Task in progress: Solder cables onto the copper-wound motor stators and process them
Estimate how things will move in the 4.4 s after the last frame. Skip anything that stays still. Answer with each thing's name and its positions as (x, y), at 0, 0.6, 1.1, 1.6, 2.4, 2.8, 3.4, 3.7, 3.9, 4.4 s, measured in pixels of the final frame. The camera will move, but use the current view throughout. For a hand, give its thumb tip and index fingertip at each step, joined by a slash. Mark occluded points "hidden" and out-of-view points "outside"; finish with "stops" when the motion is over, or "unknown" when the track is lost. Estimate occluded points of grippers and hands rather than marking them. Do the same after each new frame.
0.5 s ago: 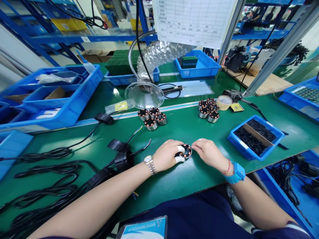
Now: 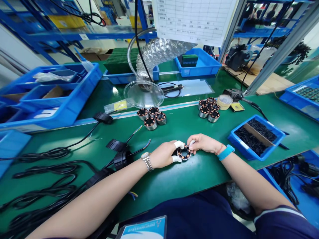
left hand: (183, 161)/(185, 151) (181, 154)/(179, 154) (177, 151)/(178, 153) (171, 155)/(173, 146) (177, 151)/(170, 155) (173, 152)/(171, 154) (178, 146)/(180, 144) (173, 158)/(177, 154) (177, 156)/(180, 158) (183, 153)/(183, 156)
right hand: (189, 149)/(188, 146) (187, 169)/(185, 143) (180, 165)/(182, 148) (179, 163)/(182, 149) (179, 164)/(183, 150) (179, 163)/(182, 150) (178, 163)/(183, 151) stops

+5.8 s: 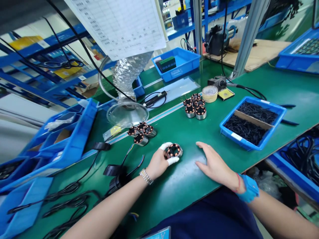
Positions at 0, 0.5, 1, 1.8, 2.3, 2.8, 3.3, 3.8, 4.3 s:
copper-wound motor stator: (174, 151) (178, 109) stops
copper-wound motor stator: (150, 131) (150, 131) (149, 131) (170, 164) (175, 164) stops
left hand: (179, 157)/(173, 144) (184, 113)/(176, 106) (157, 132)/(151, 128) (169, 180)/(167, 170) (173, 178)/(173, 171) stops
right hand: (197, 162)/(195, 145) (202, 164)/(200, 151) (213, 154)/(209, 147) (238, 124)/(240, 123) (180, 158)/(182, 156) (181, 158)/(181, 157) (180, 160)/(181, 159) (178, 161)/(179, 164) (179, 160)/(181, 162)

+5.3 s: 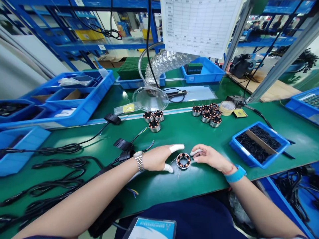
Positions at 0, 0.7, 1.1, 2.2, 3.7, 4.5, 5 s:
left hand: (173, 173)/(184, 148) (180, 152)/(180, 154) (178, 151)/(177, 150) (176, 159)/(176, 157) (176, 162)/(172, 156) (176, 169)/(178, 165) (177, 161)/(176, 163)
right hand: (194, 161)/(192, 153) (180, 173)/(182, 156) (180, 172)/(183, 157) (179, 171)/(183, 157) (179, 170)/(184, 158) stops

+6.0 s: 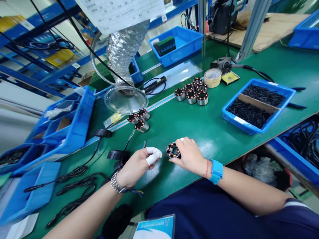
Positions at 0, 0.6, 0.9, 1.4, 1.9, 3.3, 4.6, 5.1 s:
copper-wound motor stator: (173, 151) (173, 151) (174, 151) (173, 151) (173, 133) (182, 102) stops
copper-wound motor stator: (142, 125) (142, 125) (142, 125) (142, 125) (142, 125) (170, 147) (178, 155) (180, 154)
left hand: (164, 154)/(160, 160) (159, 159)/(159, 157) (159, 154)/(164, 156) (151, 154)/(152, 148) (181, 141)/(176, 126) (177, 158)/(171, 147) (180, 166)/(182, 146) (179, 160)/(181, 142)
right hand: (170, 161)/(176, 148) (170, 161)/(176, 148) (170, 161)/(176, 148) (170, 161)/(176, 148) (200, 150)/(200, 136) (238, 112)/(240, 111) (183, 145)/(184, 147) (184, 146)/(184, 148)

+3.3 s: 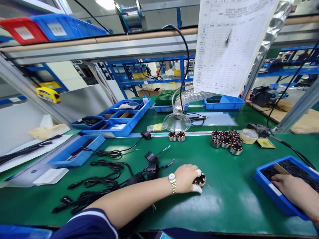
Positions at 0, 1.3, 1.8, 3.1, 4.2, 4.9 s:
copper-wound motor stator: (199, 179) (206, 191) (206, 191) (208, 189) stops
left hand: (204, 194)/(199, 179) (205, 204)/(210, 185) (202, 197)/(208, 180) (205, 201)/(211, 180) (204, 179)/(200, 178) (200, 184)/(203, 180)
right hand: (271, 182)/(273, 181) (215, 184)/(214, 186) (213, 186)/(212, 187) (213, 183)/(212, 187) (203, 198)/(206, 179) (201, 194)/(206, 181)

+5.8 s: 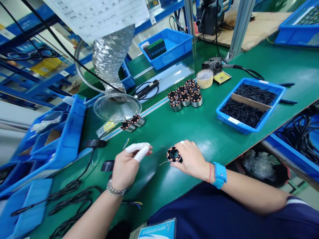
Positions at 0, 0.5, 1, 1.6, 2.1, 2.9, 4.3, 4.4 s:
copper-wound motor stator: (174, 155) (174, 155) (174, 154) (175, 156) (175, 154) (175, 133) (179, 109) (179, 109)
copper-wound motor stator: (138, 121) (138, 121) (138, 121) (138, 121) (138, 121) (138, 121) (164, 152) (166, 156)
left hand: (150, 149)/(149, 147) (160, 152)/(160, 159) (157, 164)/(157, 155) (170, 160)/(171, 163) (162, 156)/(160, 153) (182, 141)/(175, 130) (169, 164)/(163, 155) (169, 170)/(165, 160)
right hand: (171, 166)/(175, 152) (171, 165)/(175, 151) (171, 164)/(175, 152) (171, 163)/(176, 152) (171, 165)/(176, 152) (192, 154)/(192, 135) (233, 111)/(232, 114) (236, 109)/(234, 112)

